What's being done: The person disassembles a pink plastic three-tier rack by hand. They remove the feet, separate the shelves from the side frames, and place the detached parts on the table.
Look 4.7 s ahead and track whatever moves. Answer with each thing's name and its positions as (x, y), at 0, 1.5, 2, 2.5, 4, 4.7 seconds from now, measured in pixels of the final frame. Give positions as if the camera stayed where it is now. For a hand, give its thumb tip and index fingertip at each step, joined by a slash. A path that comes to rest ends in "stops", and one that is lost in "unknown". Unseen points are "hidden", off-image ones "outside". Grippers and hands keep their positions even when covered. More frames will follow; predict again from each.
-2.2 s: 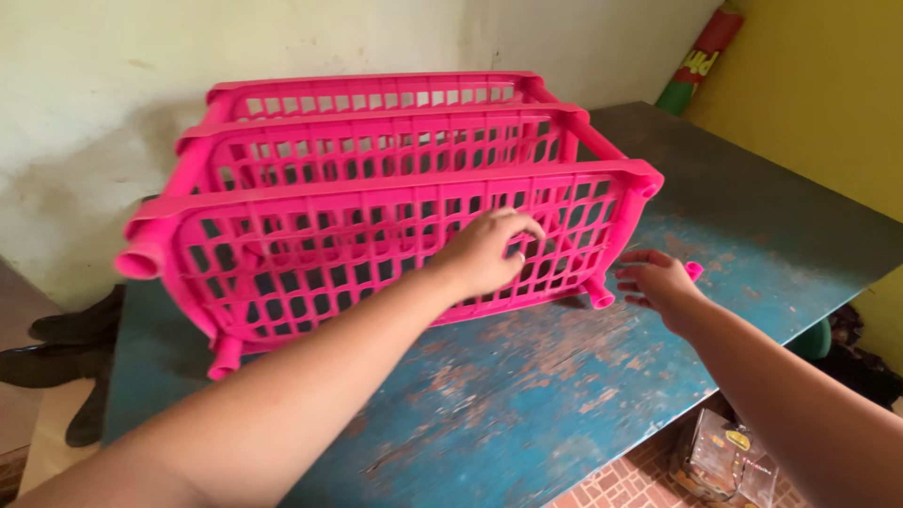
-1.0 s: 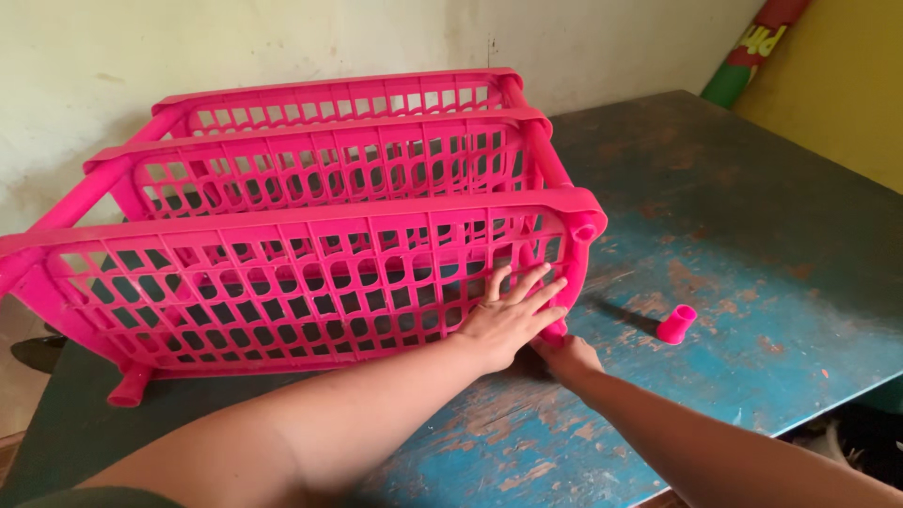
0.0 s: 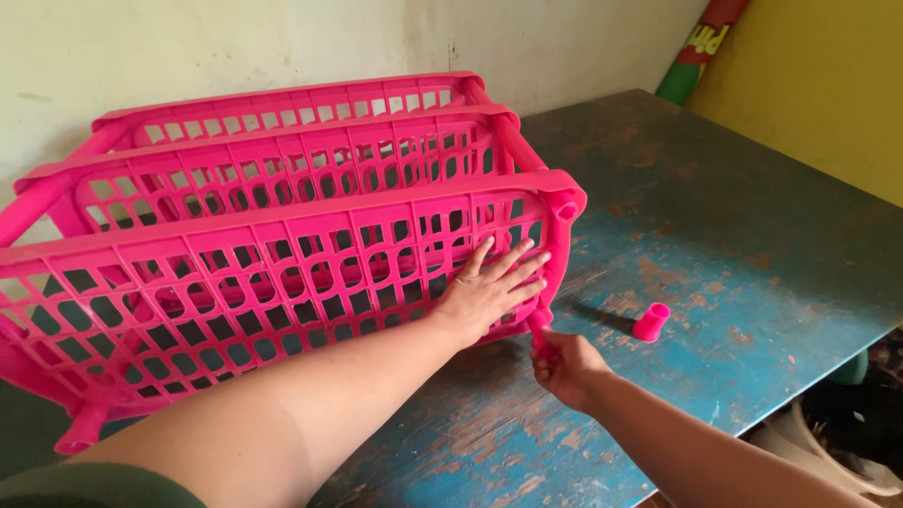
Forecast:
pink three-tier plastic rack: (289, 247) (310, 240) (298, 242) stops
pink plastic rack foot: (540, 336) (643, 259) (708, 168) (710, 166) (633, 241) (689, 247)
left hand: (498, 298)/(542, 279) (502, 304)/(537, 277) (602, 240)/(598, 234) (651, 201)/(646, 185) (593, 256)/(592, 229) (585, 289)/(592, 267)
right hand: (545, 329)/(540, 344) (657, 245)/(620, 255) (724, 173)/(664, 165) (709, 182)/(684, 162) (621, 261)/(603, 226) (691, 252)/(685, 238)

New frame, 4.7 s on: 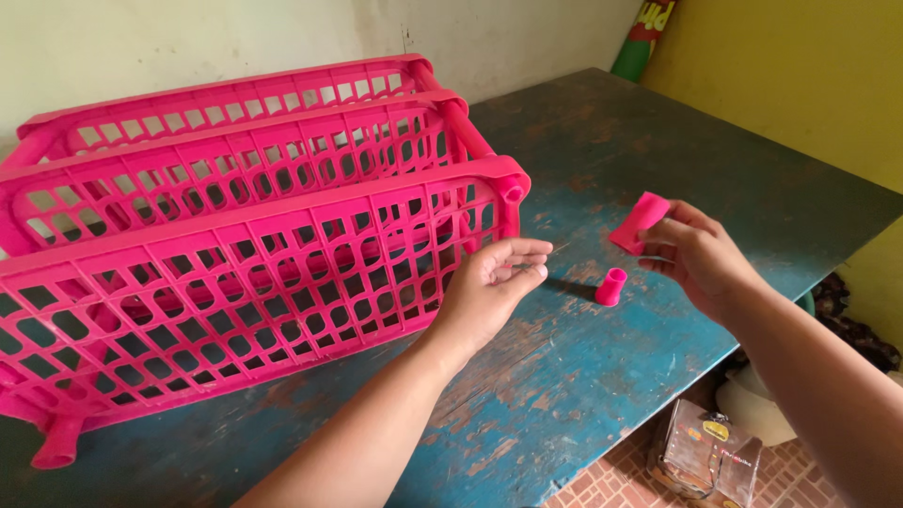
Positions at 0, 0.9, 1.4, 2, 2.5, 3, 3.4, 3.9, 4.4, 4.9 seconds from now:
pink three-tier plastic rack: (261, 240) (261, 240) (261, 240) (261, 240) (261, 240) (303, 247) (352, 241) (298, 268) (311, 271) (335, 252)
pink plastic rack foot: (639, 223) (640, 265) stops
left hand: (544, 271)/(550, 248) (525, 262)/(531, 238) (507, 253)/(513, 231) (368, 256)/(371, 231) (164, 269)/(148, 236) (225, 258)/(237, 229) (289, 266)/(299, 226) (201, 310)/(214, 301) (205, 266)/(244, 279) (189, 251)/(132, 251)
right hand: (646, 226)/(641, 213) (627, 286)/(631, 265) (622, 275)/(636, 244) (533, 208)/(551, 169) (393, 214)/(395, 221) (458, 159)/(457, 167) (511, 149)/(508, 153) (319, 277)/(318, 277) (97, 395)/(138, 404) (84, 387)/(84, 423)

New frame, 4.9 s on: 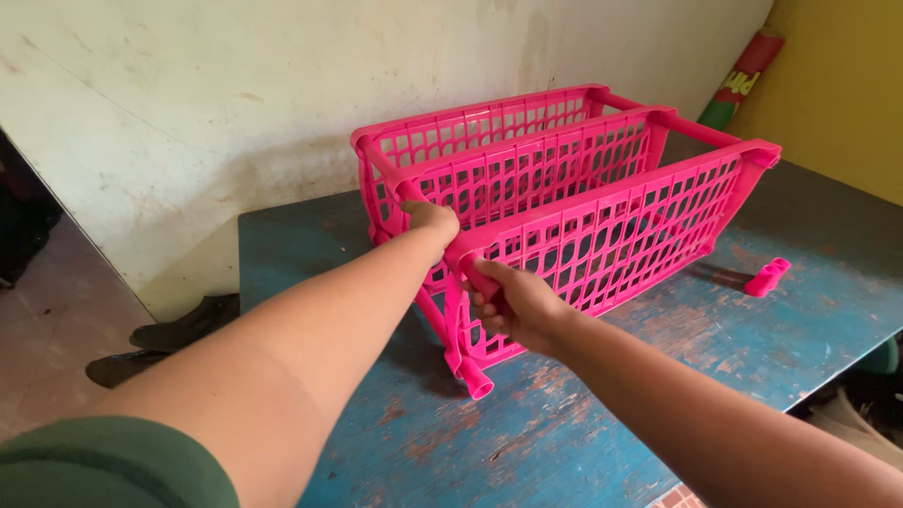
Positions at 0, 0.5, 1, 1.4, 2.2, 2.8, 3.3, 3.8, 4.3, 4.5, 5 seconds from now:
pink plastic rack foot: (481, 278) (511, 286) (575, 251) (614, 187) (739, 153) (885, 167) (875, 198) (864, 226) (797, 263) (788, 275) (790, 282)
left hand: (454, 204)/(401, 203) (448, 201)/(401, 205) (477, 211)/(421, 192) (607, 215)/(591, 160) (707, 220)/(680, 152) (846, 213)/(806, 182) (798, 229)/(793, 214) (817, 232)/(817, 218) (816, 232)/(813, 220) (803, 231)/(801, 220) (796, 211)/(795, 198)
right hand: (478, 260)/(472, 287) (512, 262)/(494, 289) (588, 239)/(541, 239) (642, 179)/(599, 174) (741, 170)/(710, 137) (855, 191)/(831, 167) (862, 216)/(841, 200) (849, 243)/(844, 226) (792, 275)/(789, 258) (781, 286)/(781, 270) (808, 232)/(819, 209)

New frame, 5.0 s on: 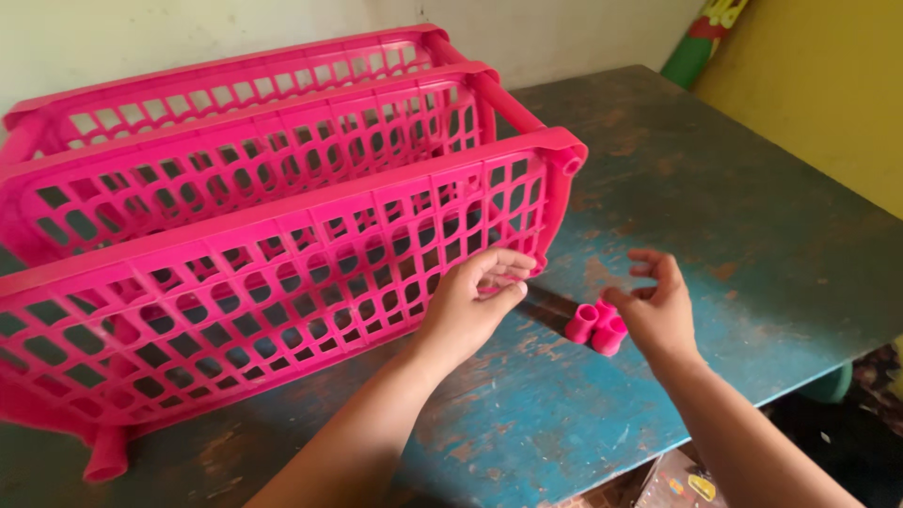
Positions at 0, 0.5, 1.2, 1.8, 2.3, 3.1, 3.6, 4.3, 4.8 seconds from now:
pink three-tier plastic rack: (289, 233) (289, 233) (332, 223) (344, 207) (338, 204) (356, 203) (351, 210) (332, 206) (332, 206)
pink plastic rack foot: (107, 454) (107, 454) (107, 454) (107, 454) (223, 417) (192, 448) (130, 446) outside (92, 395)
left hand: (525, 289)/(531, 267) (329, 267)/(332, 239) outside outside (25, 333)/(17, 268) (53, 306)/(42, 251) (39, 315)/(25, 258) (96, 336)/(103, 303) (230, 337)/(250, 320)
right hand: (603, 293)/(630, 258) (478, 236)/(487, 201) (103, 318)/(133, 258) (161, 400)/(196, 378) (225, 403)/(241, 426) (231, 430)/(199, 448) (220, 394)/(163, 443) (170, 338)/(178, 301) (298, 333)/(305, 276)

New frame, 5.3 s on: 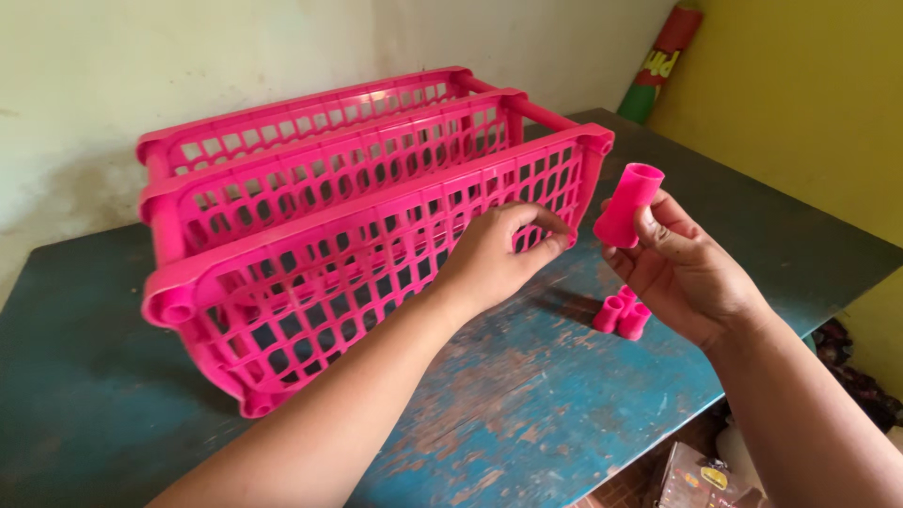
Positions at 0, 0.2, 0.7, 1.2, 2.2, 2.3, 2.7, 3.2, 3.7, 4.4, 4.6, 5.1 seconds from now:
pink plastic rack foot: (608, 315) (608, 315) (608, 315) (608, 315) (608, 315) (608, 315) (604, 307) (592, 323) (585, 319) (588, 319) (624, 290) (662, 270)
pink plastic rack foot: (626, 296) (626, 296) (626, 296) (626, 296) (626, 296) (629, 287) (646, 277) (693, 255) (698, 248) (706, 236) (706, 236) hidden
pink plastic rack foot: (634, 322) (634, 322) (634, 322) (634, 322) (634, 322) (638, 314) (657, 293) (705, 268) (713, 259) (729, 240) stops
pink plastic rack foot: (628, 206) (652, 206) (653, 254) (626, 306) (629, 303) (629, 303) (627, 310) (617, 322) (615, 320) (620, 316) (653, 285) (693, 266)
left hand: (566, 242)/(563, 236) (590, 241)/(584, 234) (593, 260)/(595, 249) (594, 269)/(594, 258) (606, 299)/(597, 283) (610, 296)/(602, 283) (615, 288)/(607, 284) (612, 312)/(608, 300) (601, 290)/(590, 283) (599, 277)/(593, 274) stops
right hand: (649, 207)/(628, 182) (666, 211)/(641, 187) (648, 269)/(646, 251) (621, 324)/(628, 299) (646, 296)/(631, 277) (645, 297)/(633, 279) (674, 278)/(659, 269) (712, 247)/(701, 244) (660, 251)/(653, 242) (613, 303)/(612, 301) (651, 275)/(637, 269) (692, 261)/(679, 252)

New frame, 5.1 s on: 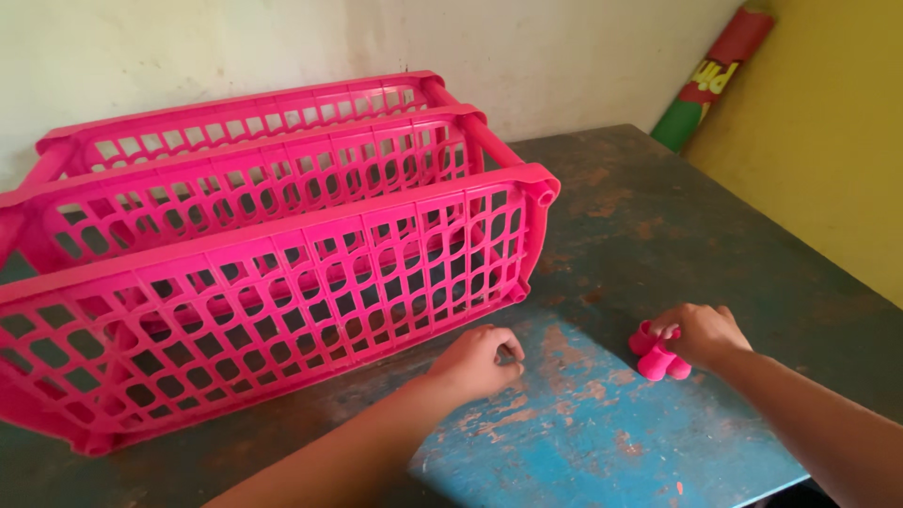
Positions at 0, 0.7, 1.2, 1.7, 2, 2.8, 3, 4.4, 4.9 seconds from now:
pink three-tier plastic rack: (282, 254) (282, 254) (290, 246) (302, 224) (291, 162) (297, 156) (312, 167) (316, 192) (307, 202)
left hand: (518, 372)/(515, 359) (329, 240)/(321, 185) (293, 270)/(314, 230) (308, 295)/(340, 259) (312, 304)/(339, 277) (442, 205)/(440, 199) (463, 199)/(455, 210) (540, 146)/(537, 171) (536, 154)/(526, 181)
right hand: (667, 346)/(654, 331) (495, 180)/(511, 218) (454, 195)/(464, 205) (508, 213)/(506, 221) (507, 218)/(503, 218) (456, 210)/(462, 235) (448, 204)/(440, 219) (500, 246)/(497, 203) (518, 238)/(534, 197)

